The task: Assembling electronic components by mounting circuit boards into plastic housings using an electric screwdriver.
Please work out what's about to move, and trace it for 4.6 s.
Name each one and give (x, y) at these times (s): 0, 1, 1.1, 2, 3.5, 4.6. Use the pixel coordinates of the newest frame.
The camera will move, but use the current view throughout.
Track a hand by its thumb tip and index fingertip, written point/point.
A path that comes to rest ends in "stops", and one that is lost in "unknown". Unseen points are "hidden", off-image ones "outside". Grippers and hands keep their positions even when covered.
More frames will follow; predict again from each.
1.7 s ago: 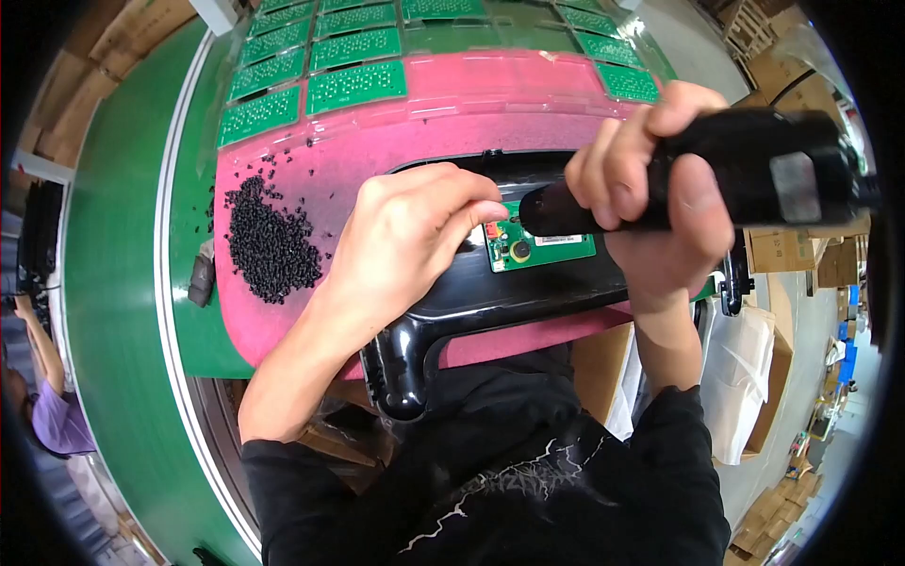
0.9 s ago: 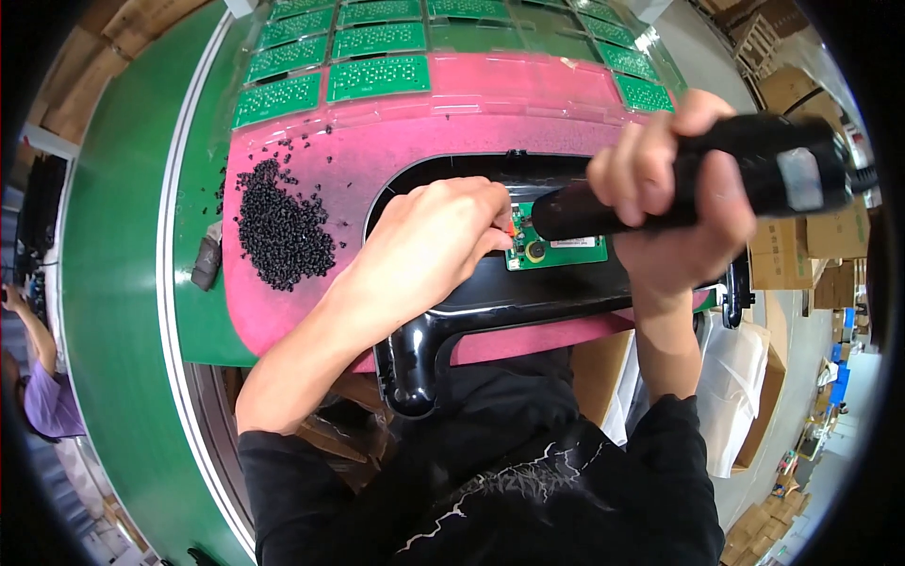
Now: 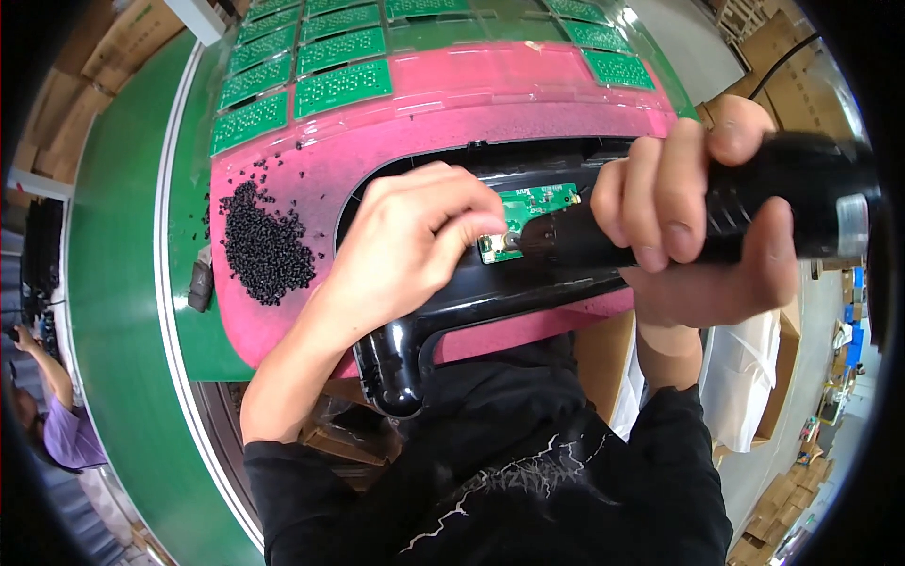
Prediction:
black electric screwdriver: (707, 212) (654, 220) (649, 213) (711, 219) (716, 175) (615, 106)
left hand: (491, 224)/(486, 213) (490, 206)/(473, 203) (487, 212)/(469, 207) (508, 253)/(499, 234) (480, 264)/(495, 194) (82, 324)/(67, 329)
right hand: (798, 223)/(727, 110) (606, 261)/(586, 159) (574, 289)/(545, 177) (827, 245)/(762, 127) (694, 165)/(663, 129) (694, 308)/(707, 311)

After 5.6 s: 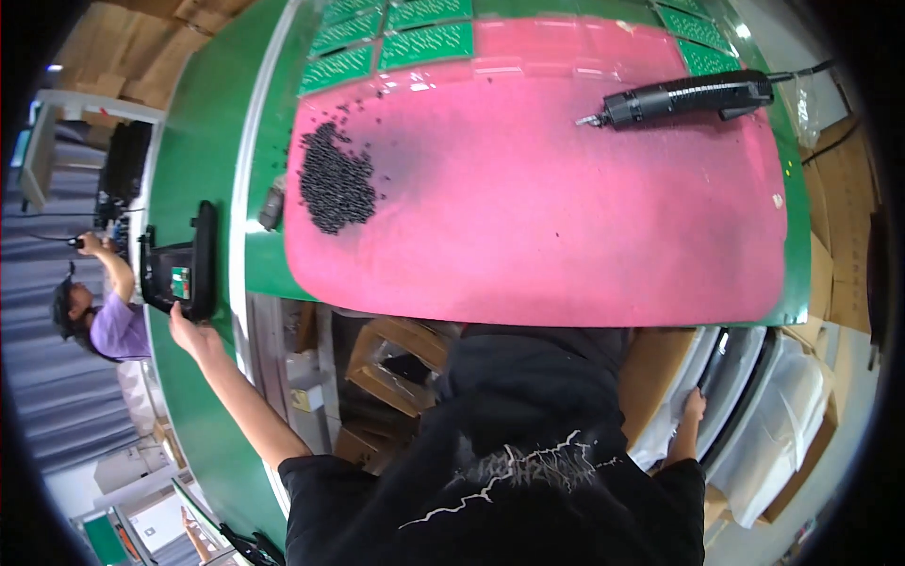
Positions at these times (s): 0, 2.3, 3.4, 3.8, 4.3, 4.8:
black plastic housing with circuit board: (181, 266) (180, 328) stops
black plastic housing: (714, 389) (686, 301) (568, 230) (568, 220) stops
green circuit board: (426, 44) (426, 44) (420, 54) (414, 16) (518, 247) (533, 275)
left hand: (173, 299)/(177, 295) (532, 125)/(554, 99) (469, 167)/(497, 126) (416, 112)/(416, 82) (471, 284)/(512, 203) (481, 290)/(518, 217)
right hand: (694, 386)/(697, 394) (727, 385)/(760, 390) (424, 34)/(419, 21) (464, 10)/(446, 1) (563, 291)/(562, 231) (602, 288)/(602, 276)

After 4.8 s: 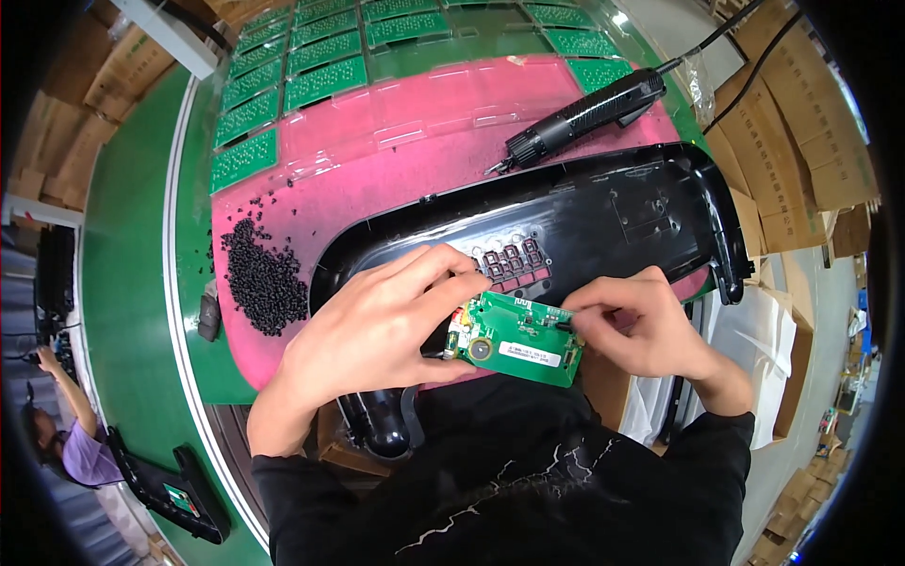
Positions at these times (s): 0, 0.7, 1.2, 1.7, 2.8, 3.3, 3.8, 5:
black electric screwdriver: (584, 119) (584, 119) (584, 119) (584, 119) (543, 69) (637, 168) (644, 235) (633, 281)
green circuit board: (516, 338) (506, 289) (494, 266) stops
left hand: (465, 365)/(485, 288) (462, 333)/(458, 259) (452, 322)/(444, 244) (450, 319)/(443, 244) (470, 316)/(444, 231) (478, 316)/(498, 281) (489, 338)/(489, 299) (470, 289)/(475, 273)
right hand: (575, 324)/(571, 314) (572, 305)/(567, 242) (554, 281)/(550, 219) unknown

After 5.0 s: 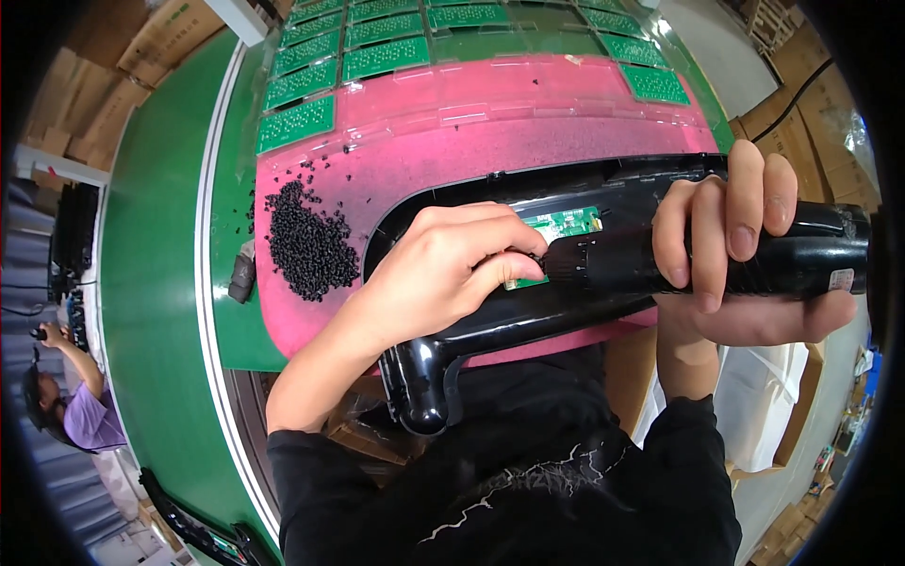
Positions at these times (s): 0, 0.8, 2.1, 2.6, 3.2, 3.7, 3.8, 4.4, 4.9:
black electric screwdriver: (707, 255) (713, 276) (722, 168) (706, 119) (680, 60) (615, 37) (657, 53) (723, 251) (718, 267)
left hand: (530, 266)/(537, 251) (533, 274)/(528, 255) (511, 263)/(511, 252) (519, 258)/(515, 248) (513, 232)/(509, 226) (516, 218)/(499, 225) (515, 225)/(504, 224) (533, 263)/(523, 244) (526, 279)/(524, 258)
right hand: (838, 340)/(776, 223) (845, 398)/(821, 267) (814, 185)/(683, 115) (787, 74)/(696, 48) (728, 4)/outside outside/(597, 1) (665, 5)/(657, 4) (860, 284)/(830, 203) (836, 350)/(825, 229)

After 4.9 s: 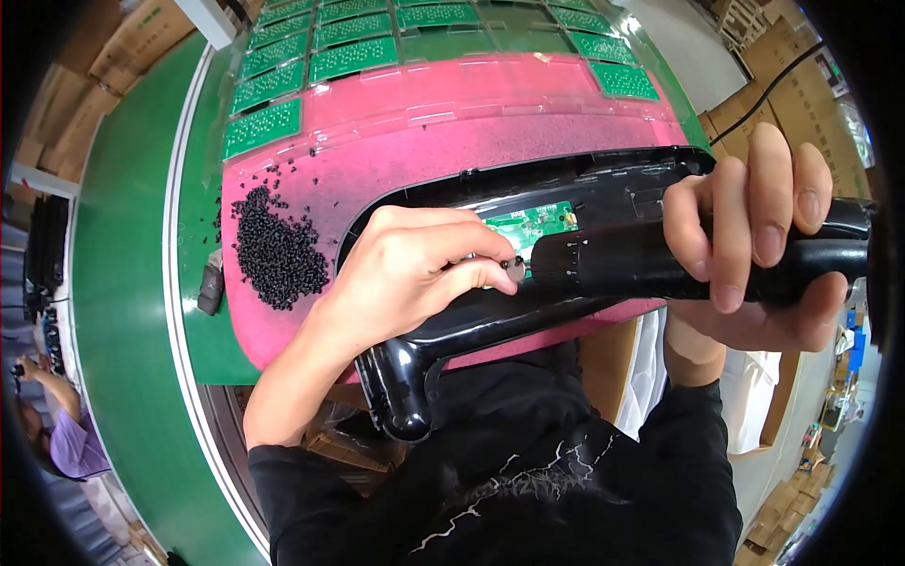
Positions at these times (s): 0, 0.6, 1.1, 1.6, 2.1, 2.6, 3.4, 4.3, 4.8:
black electric screwdriver: (700, 255) (662, 183) (629, 128) (665, 232) (661, 225) (625, 247) (726, 217) (664, 134) (621, 114)
black plastic housing: (530, 256) (530, 256) (530, 256) (530, 256) (530, 256) (530, 256) (530, 256) (542, 277) (358, 160)
green circuit board: (526, 236) (526, 236) (526, 236) (526, 236) (526, 236) (526, 236) (526, 236) (536, 270) (276, 309)
left hand: (499, 278)/(496, 257) (471, 212)/(474, 203) (468, 229)/(463, 219) (490, 249)/(483, 234) (484, 237)/(482, 223) (490, 236)/(473, 233) (493, 262)/(494, 229) (454, 227)/(439, 215) (199, 381)/(171, 372)
right hand: (823, 328)/(805, 213) (680, 190)/(631, 122) (533, 162)/(522, 117) (803, 277)/(756, 168) (671, 253)/(628, 178) (621, 301)/(601, 199) (750, 211)/(722, 163) (716, 95)/(692, 89) (808, 260)/(810, 249)

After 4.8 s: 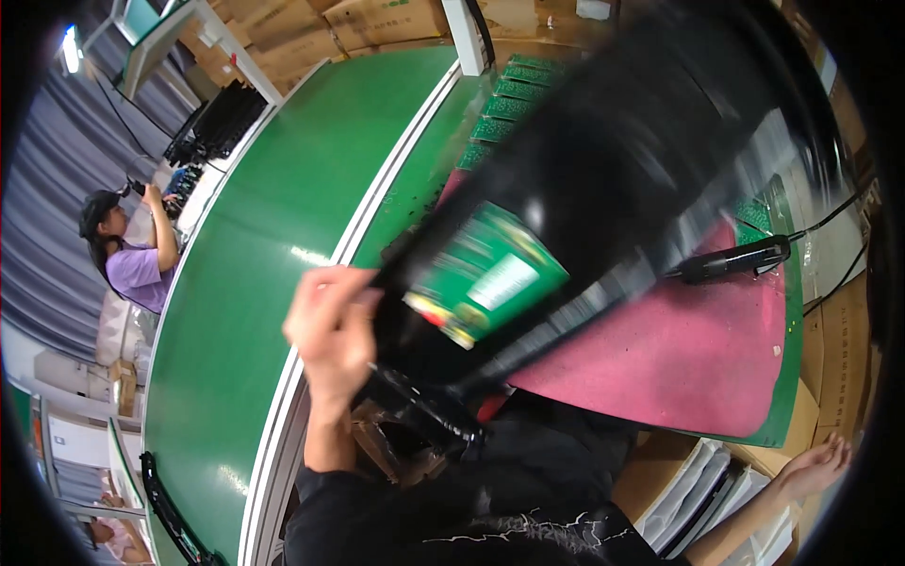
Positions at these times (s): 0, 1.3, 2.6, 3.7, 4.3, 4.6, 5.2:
black plastic housing: (580, 219) hidden (236, 312) stops
green circuit board: (486, 275) hidden (237, 324) stops
black plastic housing: hidden (693, 518) (692, 430) (638, 360) stops
green circuit board: (575, 146) (575, 146) (575, 146) (645, 192) (656, 333) (642, 368) (639, 341)
left hand: (370, 291)/(361, 270) (267, 186)/(270, 168) (641, 298)/(658, 261) (586, 253)/(584, 193) (597, 335)/(639, 276) (580, 375)/(621, 325) (580, 361)/(612, 305)

